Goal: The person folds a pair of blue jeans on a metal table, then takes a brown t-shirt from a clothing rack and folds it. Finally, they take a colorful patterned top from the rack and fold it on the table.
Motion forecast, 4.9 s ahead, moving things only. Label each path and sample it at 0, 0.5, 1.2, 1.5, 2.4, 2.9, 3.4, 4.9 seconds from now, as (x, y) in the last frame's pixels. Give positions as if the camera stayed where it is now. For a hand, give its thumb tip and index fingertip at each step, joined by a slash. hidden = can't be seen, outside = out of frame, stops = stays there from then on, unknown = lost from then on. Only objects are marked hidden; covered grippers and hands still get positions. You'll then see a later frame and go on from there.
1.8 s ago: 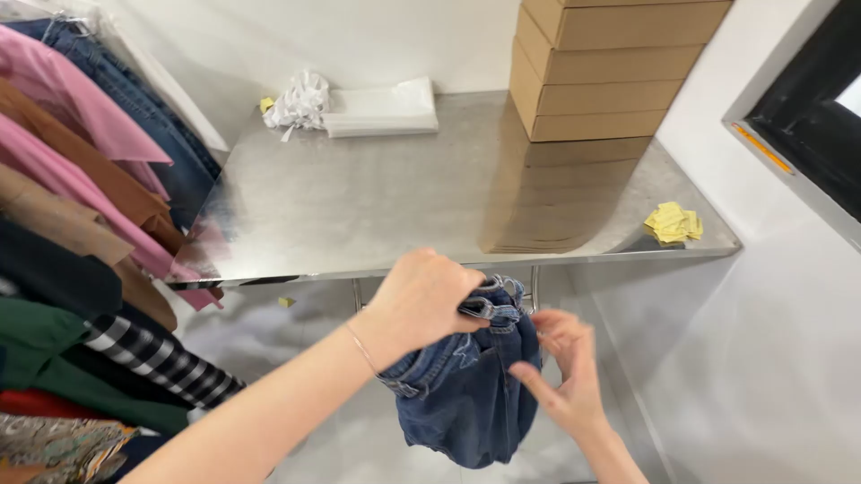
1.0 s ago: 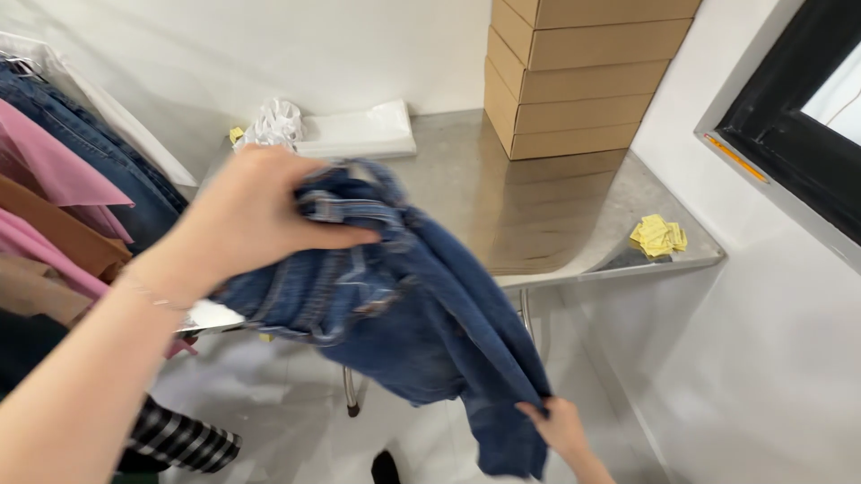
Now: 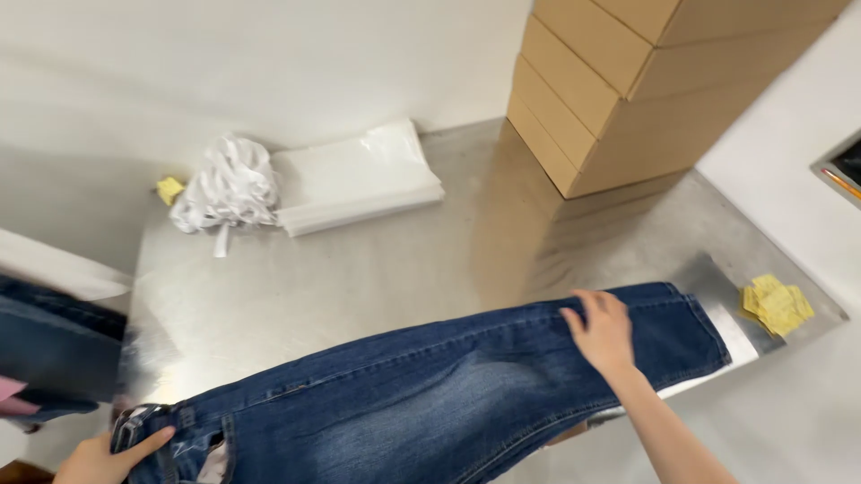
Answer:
blue jeans: (430, 397) (438, 378) (451, 374) (436, 390) (442, 403) (430, 408) (431, 414) (425, 422)
left hand: (174, 421)/(141, 460) (353, 351)/(343, 331) (390, 345)/(378, 338) (483, 396)/(468, 357) (465, 482)/(442, 460) outside/(398, 474) outside (498, 398)/(489, 361)
right hand: (566, 310)/(574, 293) (678, 313)/(702, 313) (656, 292)/(664, 301) (669, 309)/(680, 311) (695, 301)/(691, 307) (691, 315)/(677, 318) (690, 314)/(682, 318) (705, 331)/(724, 310)

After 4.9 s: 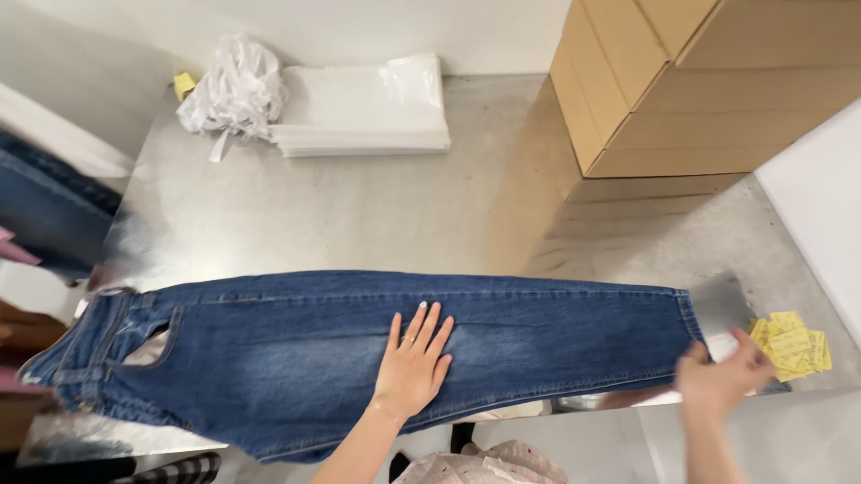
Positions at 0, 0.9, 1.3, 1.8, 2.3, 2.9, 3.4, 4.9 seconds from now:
blue jeans: (363, 356) (379, 331) (379, 331) (379, 331) (385, 339) (386, 341) (375, 340) (345, 339)
left hand: (451, 355)/(452, 319) (455, 352)/(455, 312) (450, 330)/(435, 288) (254, 309)/(260, 276) (187, 301)/(181, 289) (234, 307)/(211, 273) (115, 356)/(68, 370) (99, 373)/(93, 379)
right hand: (702, 348)/(734, 331) (658, 317)/(681, 296) (437, 330)/(439, 295) (491, 319)/(512, 293) (483, 290)/(487, 268) (382, 298)/(396, 273) (298, 352)/(295, 319) (178, 361)/(191, 316)

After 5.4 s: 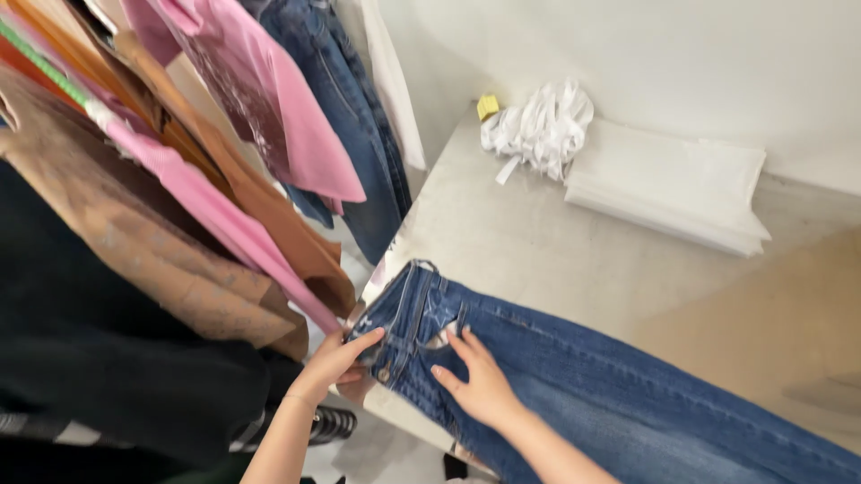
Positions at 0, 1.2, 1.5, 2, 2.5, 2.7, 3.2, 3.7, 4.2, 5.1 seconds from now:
blue jeans: (612, 410) (647, 436) (636, 446) (627, 444) (642, 450) (646, 454) (634, 462) (646, 460) (629, 449) (626, 468)
left hand: (382, 328)/(375, 326) (427, 331)/(456, 348) (466, 349)/(484, 361) (469, 347)/(490, 349) (530, 366)/(516, 335) (536, 367)/(522, 330) (505, 386)/(562, 373) (536, 381)/(539, 345) (554, 395)/(540, 352) (580, 376)/(597, 333)
right hand: (434, 369)/(447, 330) (459, 378)/(464, 390) (472, 391)/(504, 374) (465, 391)/(477, 389) (461, 387)/(516, 392) (453, 413)/(519, 394) (492, 430)/(517, 414) (513, 422)/(528, 433) (460, 432)/(541, 413) (532, 429)/(566, 441)

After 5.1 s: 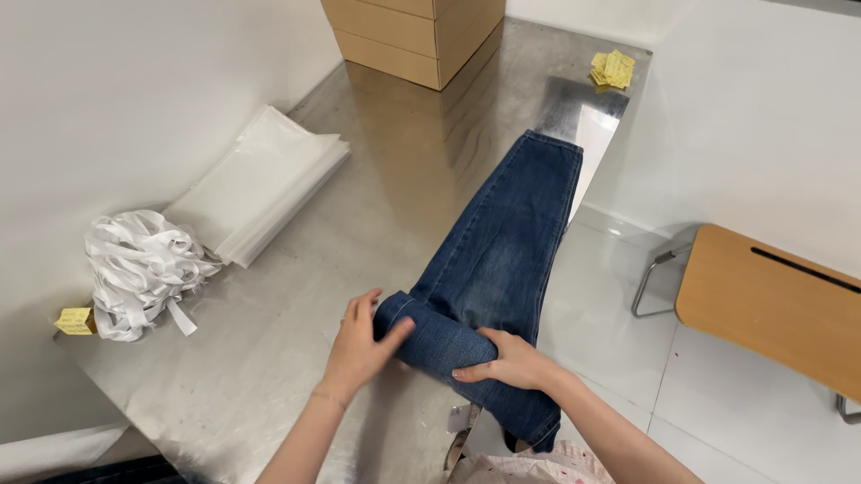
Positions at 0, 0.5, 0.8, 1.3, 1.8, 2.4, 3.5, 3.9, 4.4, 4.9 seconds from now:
blue jeans: (487, 302) (494, 274) (500, 274) (399, 336) (399, 365) (394, 362) (389, 364) (397, 353) (401, 313) (419, 334)
left hand: (413, 321)/(382, 291) (437, 341)/(470, 298) (436, 327)/(468, 296) (388, 431)/(383, 385) (378, 335)/(364, 320) (403, 313)/(380, 289) (405, 420)/(403, 386) (411, 371)/(399, 350) (411, 338)/(409, 303) (409, 364)/(426, 337)
right hand: (451, 380)/(466, 344) (475, 344)/(488, 304) (487, 364)/(472, 299) (428, 434)/(384, 365) (430, 466)/(409, 378) (443, 446)/(418, 376) (435, 428)/(404, 363) (437, 415)/(406, 339) (409, 349)/(406, 291) (429, 367)/(423, 313)

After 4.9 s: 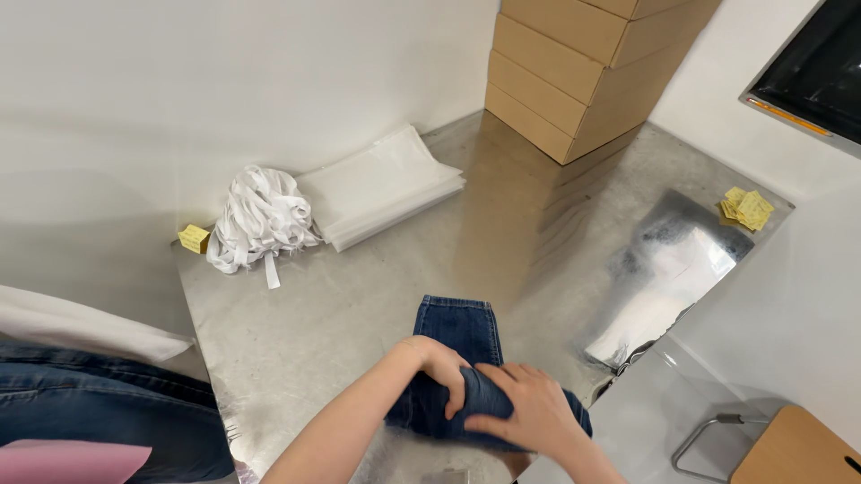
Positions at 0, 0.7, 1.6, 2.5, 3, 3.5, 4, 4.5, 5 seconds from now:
blue jeans: (471, 390) (466, 346) (495, 287) (524, 157) (506, 110) (511, 125) stops
left hand: (451, 415)/(469, 393) (448, 358)/(460, 330) (490, 303)/(447, 287) (513, 156)/(482, 156) (518, 179)/(514, 176) (416, 278)/(406, 269) outside unknown
right hand: (465, 426)/(476, 369) (459, 351)/(456, 327) (489, 286)/(496, 269) (522, 208)/(526, 181) (505, 152)/(519, 126) (531, 174)/(523, 169) (421, 350)/(404, 355) unknown

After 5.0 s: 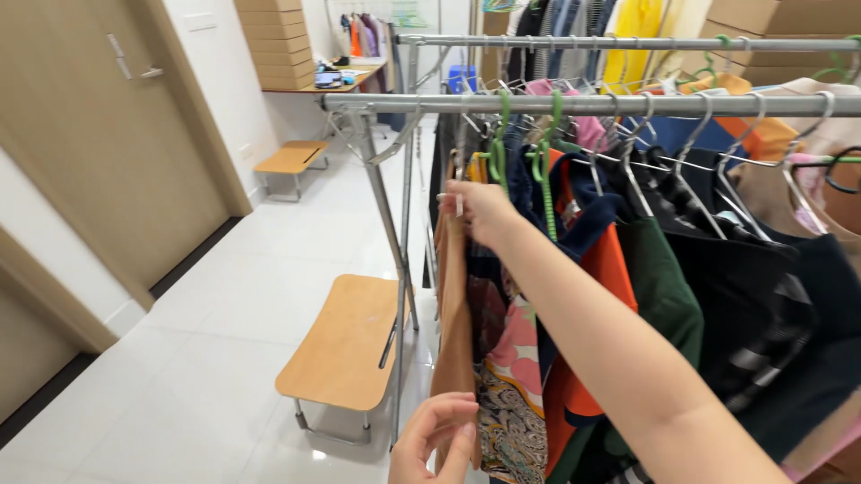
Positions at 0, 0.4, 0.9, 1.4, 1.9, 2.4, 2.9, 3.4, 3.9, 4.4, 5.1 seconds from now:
brown t-shirt: (455, 323) (504, 340) (536, 426) (491, 402) (498, 431) (468, 458) outside outside outside outside outside
silver wire hanger: (461, 168) (515, 199) (532, 301) (532, 324) (498, 213) (457, 207) hidden hidden hidden hidden hidden
left hand: (468, 424)/(479, 414) (508, 381)/(505, 346) (568, 379)/(547, 371) (584, 453)/(540, 483) (515, 408)/(483, 432) (491, 442)/(471, 456) (587, 474)/(554, 482) outside outside outside outside
right hand: (449, 183)/(445, 185) (507, 203)/(509, 232) (528, 307)/(539, 338) (489, 298)/(500, 315) (477, 157)/(481, 185) (465, 217)/(469, 177) outside outside outside unknown

